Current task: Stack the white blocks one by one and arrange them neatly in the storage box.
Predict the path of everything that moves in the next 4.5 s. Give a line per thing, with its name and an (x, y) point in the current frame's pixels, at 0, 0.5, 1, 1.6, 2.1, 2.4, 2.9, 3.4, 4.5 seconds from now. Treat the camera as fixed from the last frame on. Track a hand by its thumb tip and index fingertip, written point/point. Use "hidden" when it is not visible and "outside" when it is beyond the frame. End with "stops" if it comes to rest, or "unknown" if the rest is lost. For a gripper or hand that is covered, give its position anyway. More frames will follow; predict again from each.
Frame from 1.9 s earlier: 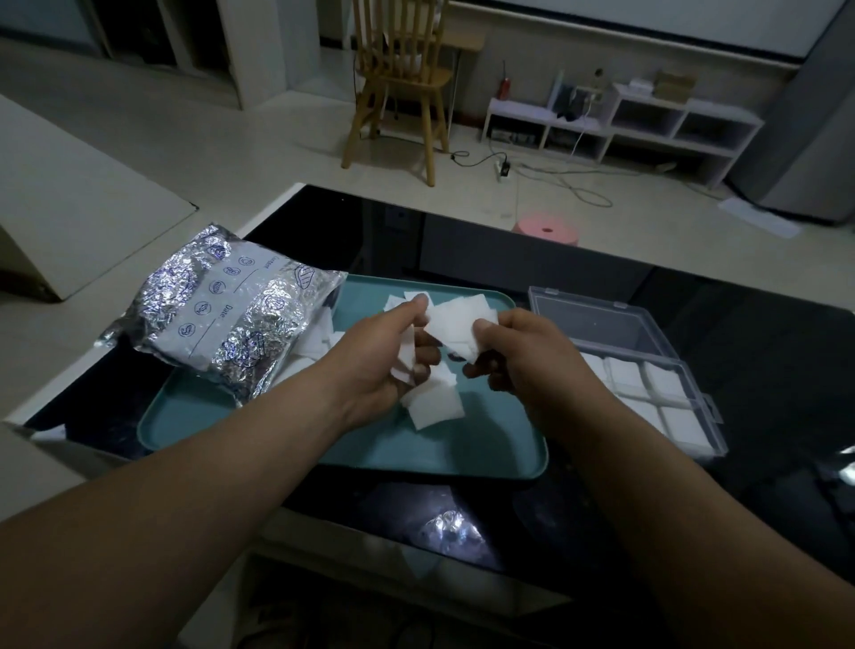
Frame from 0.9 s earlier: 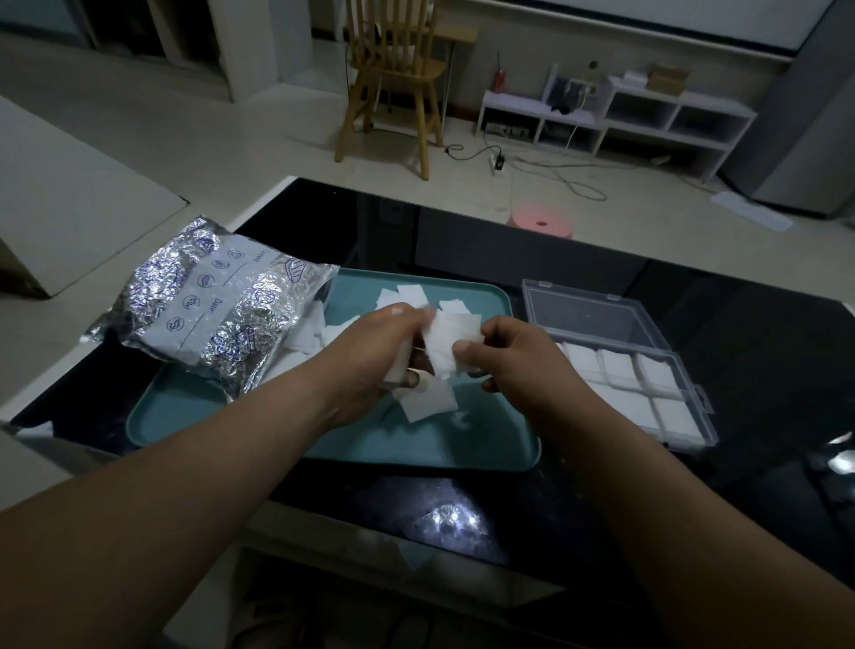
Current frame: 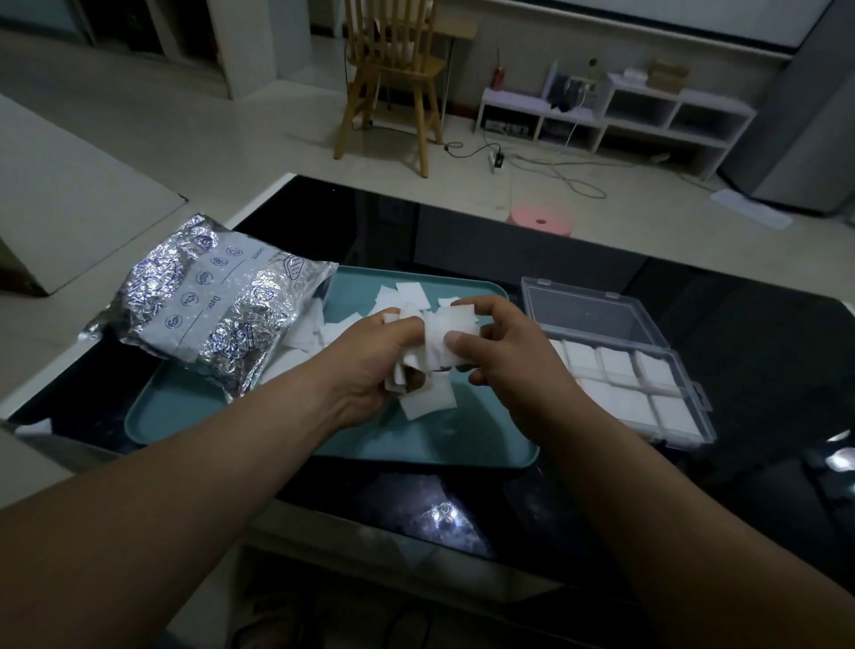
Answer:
stack of white square pads: (401, 359) (402, 347) (401, 353) (414, 363) (420, 353) (423, 356) (427, 355) (447, 344) (562, 342)
left hand: (432, 335)/(440, 323) (405, 322)/(406, 315) (430, 286)/(434, 317) (446, 290)/(467, 333) (430, 281)/(468, 330) (429, 288)/(466, 330) (424, 303)/(477, 338) (443, 334)/(468, 328) (533, 354)/(543, 341)
right hand: (452, 337)/(453, 310) (460, 343)/(468, 330) (403, 354)/(421, 331) (390, 398)/(433, 351) (405, 386)/(436, 351) (393, 392)/(430, 346) (405, 391)/(434, 348) (472, 339)/(464, 354) (569, 345)/(575, 342)

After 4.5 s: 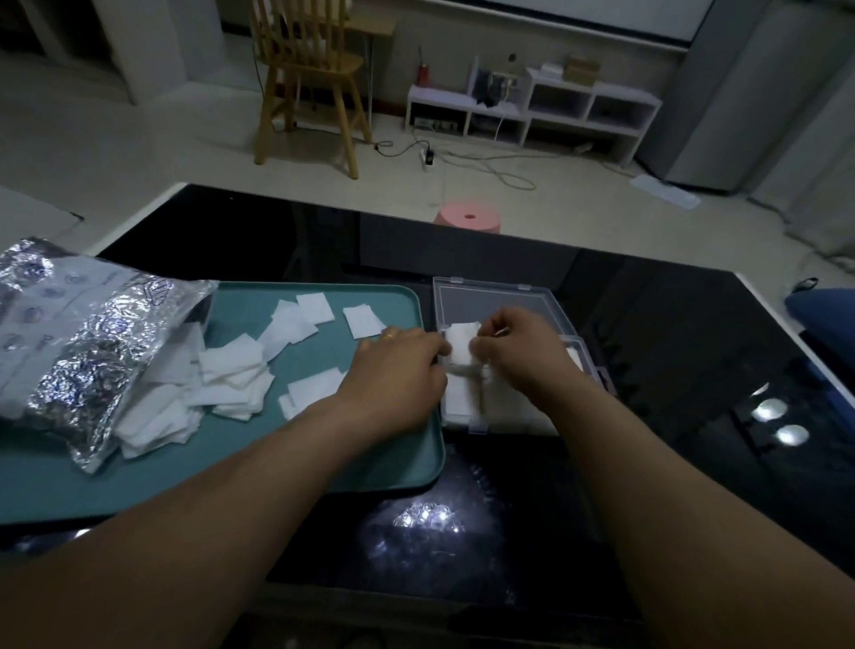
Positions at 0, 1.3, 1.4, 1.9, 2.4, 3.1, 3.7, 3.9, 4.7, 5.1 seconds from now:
stack of white square pads: (314, 392) (314, 392) (308, 414) (315, 420) (347, 388) (279, 407) (230, 387) (225, 388) (252, 388) (239, 387)
left hand: (436, 360)/(448, 343) (316, 424)/(303, 390) (319, 429)/(305, 385) (315, 436)/(315, 395) (329, 383)/(321, 356) (311, 370)/(326, 383) (245, 376)/(281, 335) (239, 389)/(282, 347) (292, 341)/(307, 319) (280, 360)/(308, 329)
right hand: (475, 345)/(481, 341) (346, 405)/(344, 357) (344, 412)/(342, 360) (369, 410)/(362, 395) (374, 374)/(380, 372) (327, 369)/(341, 360) (319, 442)/(314, 407) (327, 419)/(335, 405) (281, 356)/(300, 338) (323, 337)/(329, 325)

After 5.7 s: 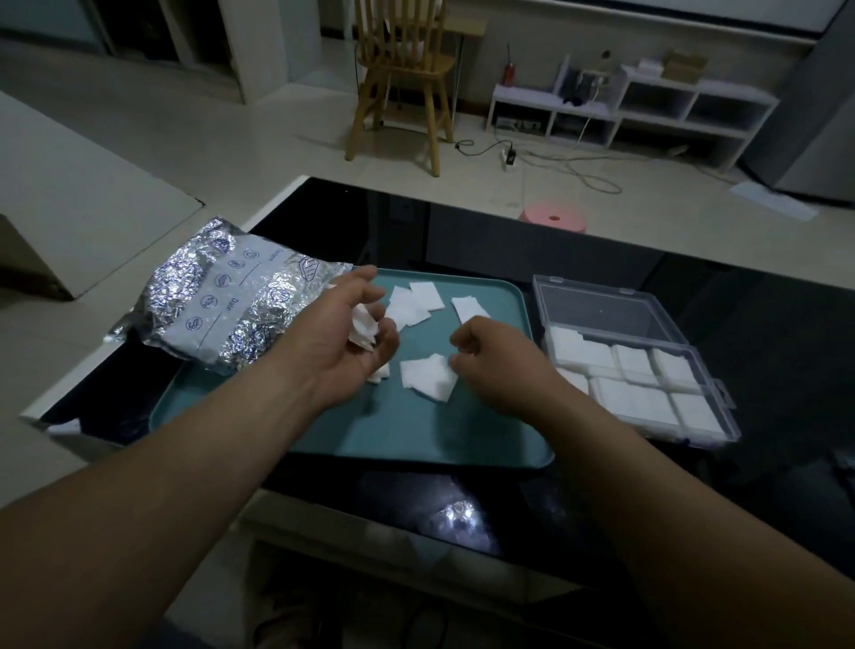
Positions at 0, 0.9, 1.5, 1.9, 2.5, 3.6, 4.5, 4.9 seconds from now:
stack of white square pads: (362, 325) (432, 348) (429, 356) (426, 349) (433, 365) (377, 317) (435, 331) (439, 357)
white square pad: (469, 309) (469, 309) (469, 309) (469, 309) (469, 309) (439, 308) (443, 330) (443, 358)
left hand: (385, 295)/(383, 272) (448, 310)/(452, 316) (436, 356)/(456, 324) (435, 296)/(461, 317) (440, 298)/(489, 343) (413, 283)/(406, 289) (437, 285)/(487, 305) (455, 295)/(502, 322)
right hand: (458, 357)/(451, 340) (460, 328)/(463, 338) (459, 332)/(479, 367) (416, 370)/(439, 368) (415, 396)/(444, 364) (438, 311)/(444, 310) (436, 367)/(460, 339) (431, 396)/(454, 359)

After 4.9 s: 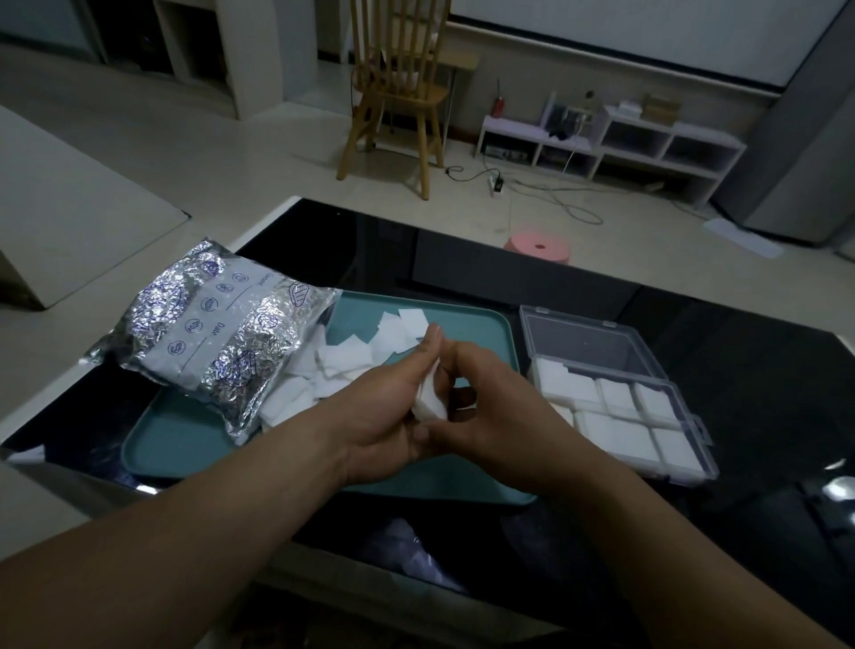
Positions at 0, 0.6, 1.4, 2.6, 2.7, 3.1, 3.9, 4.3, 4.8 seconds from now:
silver foil bag: (214, 332) (214, 332) (214, 332) (214, 332) (214, 332) (214, 332) (241, 311) (266, 304) (280, 305)
stack of white square pads: (429, 393) (394, 355) (542, 365) (587, 384) (584, 384) (578, 376) (585, 385) stops
pile of loose white pads: (310, 377) (310, 377) (310, 377) (310, 377) (310, 377) (310, 377) (288, 383) (297, 404) (369, 419)
left hand: (445, 329)/(491, 358) (404, 309)/(421, 332) (540, 368)/(545, 367) (573, 409)/(573, 380) (572, 410)/(574, 385) (579, 412)/(577, 385) (255, 389)/(255, 321) (252, 379)/(275, 311) (302, 374)/(308, 311)
right hand: (419, 431)/(443, 394) (387, 373)/(405, 366) (548, 368)/(536, 390) (595, 383)/(600, 385) (595, 375)/(599, 386) (593, 359)/(587, 363) (267, 363)/(298, 335) (269, 380)/(283, 349) (394, 411)/(388, 354)

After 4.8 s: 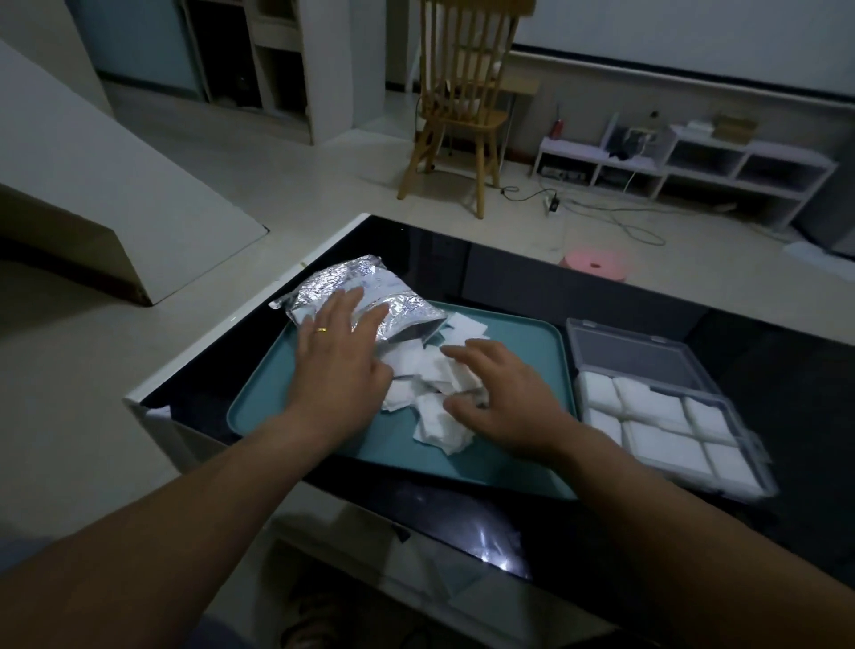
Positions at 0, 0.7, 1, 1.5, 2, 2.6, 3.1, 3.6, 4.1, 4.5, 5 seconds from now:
pile of loose white pads: (436, 395) (478, 407) stops
stack of white square pads: hidden (460, 379) (476, 366) (499, 325) (479, 343) (476, 345) (482, 364) (431, 339) (438, 357) (463, 334) (488, 338)
white square pad: hidden hidden hidden hidden hidden hidden hidden (504, 395) (491, 388) (522, 349) (500, 334)
left hand: (372, 363)/(380, 309) (462, 396)/(466, 353) (465, 381)/(465, 370) (502, 315)/(536, 320) (461, 325)/(498, 329) (474, 330)/(503, 338) (515, 312)/(519, 352) (454, 306)/(455, 308) (466, 327)/(468, 327) (486, 328)/(489, 323) (524, 328)/(524, 343)
right hand: (449, 402)/(445, 353) (474, 384)/(465, 374) (492, 357)/(490, 369) (500, 327)/(500, 340) (503, 354)/(516, 359) (503, 340)/(500, 354) (465, 388)/(490, 361) (527, 359)/(521, 359) (491, 370)/(498, 363) (525, 348)/(533, 353) (508, 348)/(489, 354)

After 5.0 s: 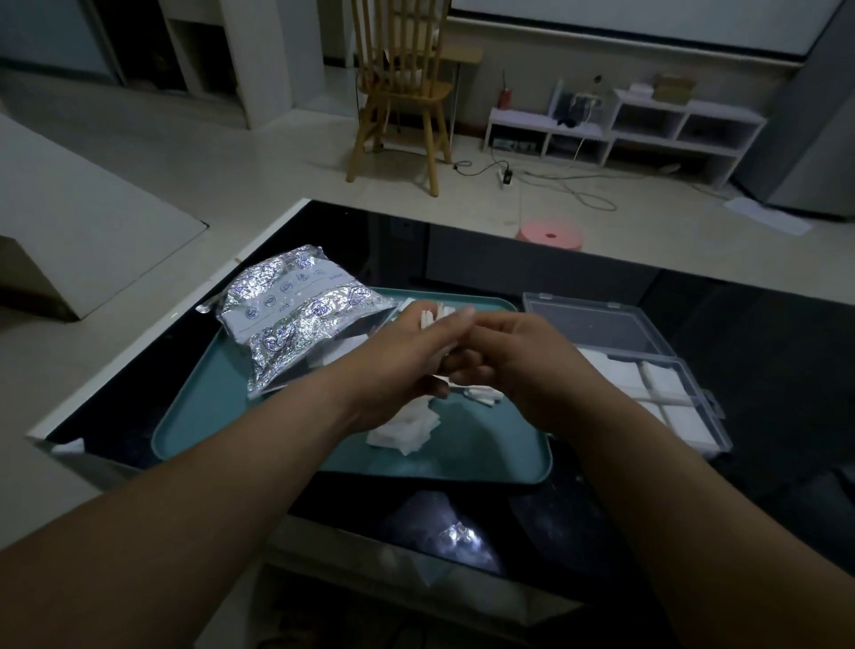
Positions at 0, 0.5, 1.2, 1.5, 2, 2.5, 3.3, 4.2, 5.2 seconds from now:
stack of white square pads: (436, 324) (440, 373) (433, 345) (434, 352) (426, 355) (394, 349) (407, 358) (431, 347) (433, 356)
white square pad: (478, 392) (478, 392) hidden hidden hidden (464, 366) (455, 362) (470, 339) (462, 343)
left hand: (472, 310)/(474, 325) (475, 349)/(490, 328) (436, 310)/(480, 323) (458, 334)/(478, 337) (449, 320)/(472, 329) (422, 327)/(417, 325) (429, 333)/(436, 334) (451, 348)/(449, 313) (441, 350)/(462, 326)
right hand: (458, 333)/(438, 341) (462, 330)/(468, 345) (439, 378)/(460, 353) (441, 373)/(456, 348) (429, 365)/(447, 351) (464, 389)/(466, 358) (448, 378)/(468, 360) (482, 327)/(490, 342) (460, 357)/(479, 352)

